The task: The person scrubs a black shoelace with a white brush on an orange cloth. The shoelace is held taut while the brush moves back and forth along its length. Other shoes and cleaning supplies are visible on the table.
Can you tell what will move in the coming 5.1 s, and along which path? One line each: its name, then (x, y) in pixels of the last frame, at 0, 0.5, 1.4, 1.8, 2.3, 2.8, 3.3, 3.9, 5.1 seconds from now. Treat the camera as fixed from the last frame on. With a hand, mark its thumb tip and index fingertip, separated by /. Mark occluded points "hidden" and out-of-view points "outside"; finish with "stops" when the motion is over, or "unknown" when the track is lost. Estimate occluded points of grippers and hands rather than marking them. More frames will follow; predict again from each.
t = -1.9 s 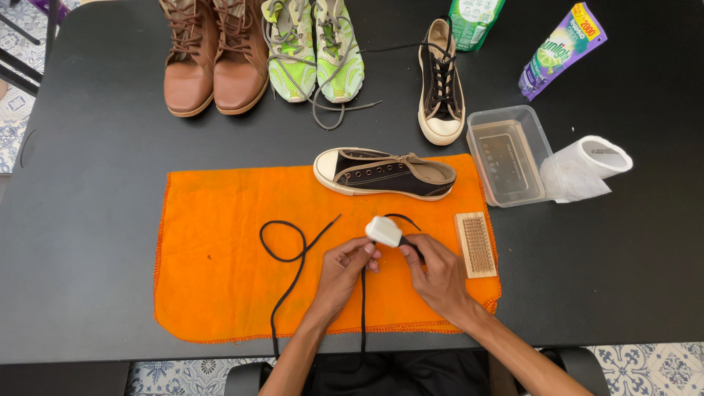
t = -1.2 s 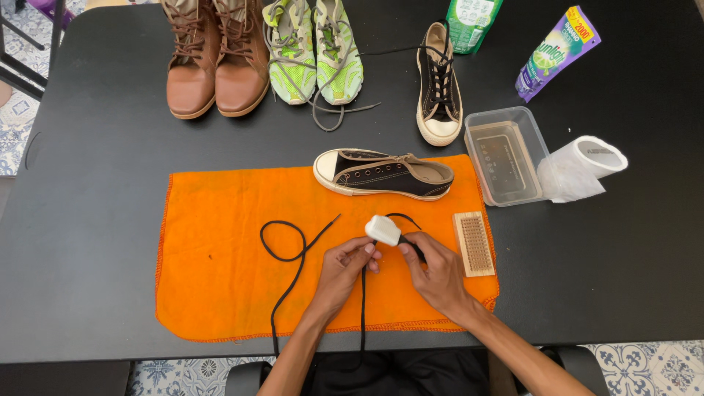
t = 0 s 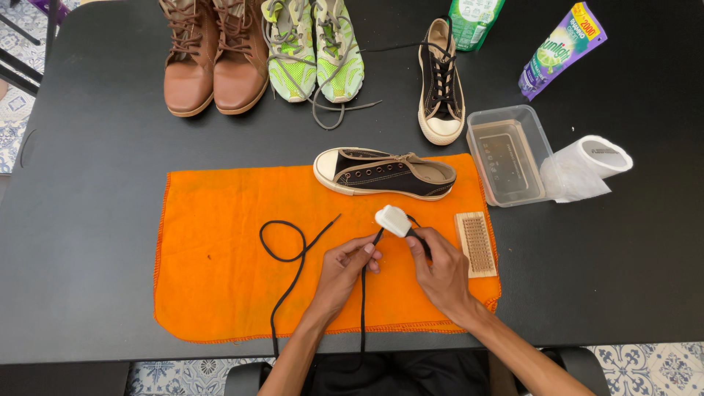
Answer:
white brush with black handle: (398, 224) (397, 229) (387, 236) (394, 229) (396, 229) (389, 235) (399, 227) stops
right hand: (412, 238)/(410, 241) (411, 243)/(410, 244) (400, 249)/(402, 249) (407, 243)/(408, 242) (409, 242)/(409, 241) (403, 246)/(403, 247) (413, 241)/(412, 241) stops

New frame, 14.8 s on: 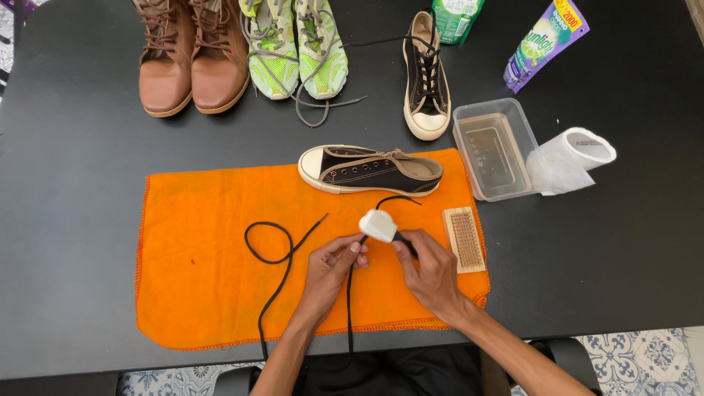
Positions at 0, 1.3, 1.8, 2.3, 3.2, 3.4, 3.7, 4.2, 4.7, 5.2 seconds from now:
white brush with black handle: (383, 228) (377, 236) (376, 236) (389, 223) (375, 236) (385, 228) (387, 224) (374, 236) (387, 224) (373, 239)
left hand: (357, 244)/(367, 235) (368, 256)/(374, 245) (368, 253)/(371, 248) (361, 247)/(365, 237) stops

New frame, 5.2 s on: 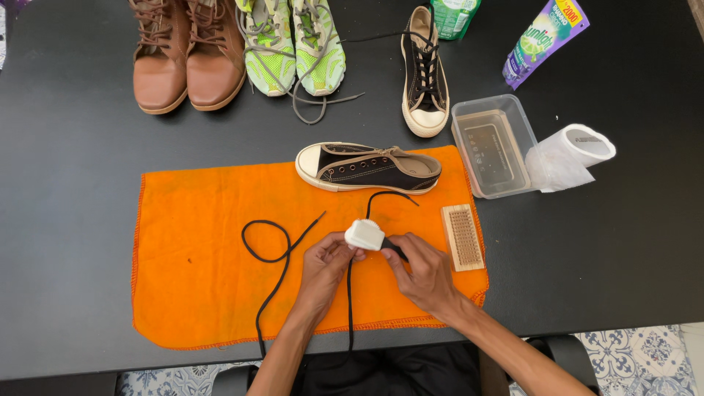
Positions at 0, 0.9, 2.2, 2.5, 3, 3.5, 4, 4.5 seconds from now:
white brush with black handle: (371, 238) (379, 228) (374, 231) (380, 239) (402, 234) (385, 237) (374, 236) (380, 227)
loose black shoelace: (349, 279) (349, 279) (349, 279) (356, 285) (363, 290) (349, 278) stops
left hand: (356, 245)/(360, 235) (355, 243)/(360, 233) (356, 245)/(360, 235) (373, 260)/(376, 249) (378, 270)/(382, 260) (353, 246)/(361, 230) stops
right hand: (384, 248)/(386, 246) (393, 242)/(394, 242) (387, 242)/(390, 244) (379, 255)/(392, 241) (402, 239)/(408, 239) (403, 246)/(409, 233) (390, 248)/(397, 243) (395, 245)/(399, 239)

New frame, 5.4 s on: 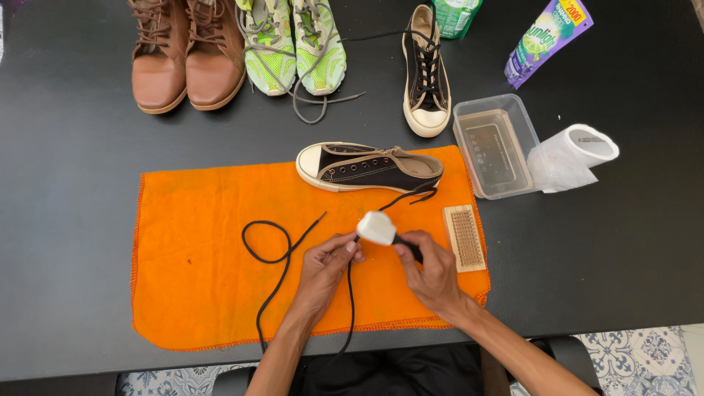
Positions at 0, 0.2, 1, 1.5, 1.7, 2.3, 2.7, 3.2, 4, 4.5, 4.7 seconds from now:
white brush with black handle: (382, 231) (390, 219) (390, 222) (376, 232) (388, 224) (379, 229) (388, 221) (374, 239) (381, 227) (393, 218) (377, 231)
right hand: (398, 247)/(403, 242) (403, 239)/(407, 237) (405, 239)/(410, 234) (394, 247)/(398, 241) (404, 242)/(408, 238) (395, 244)/(400, 239) (403, 238)/(406, 234) (390, 252)/(395, 246) (396, 243)/(403, 238) (408, 236)/(412, 236) (393, 246)/(399, 243)

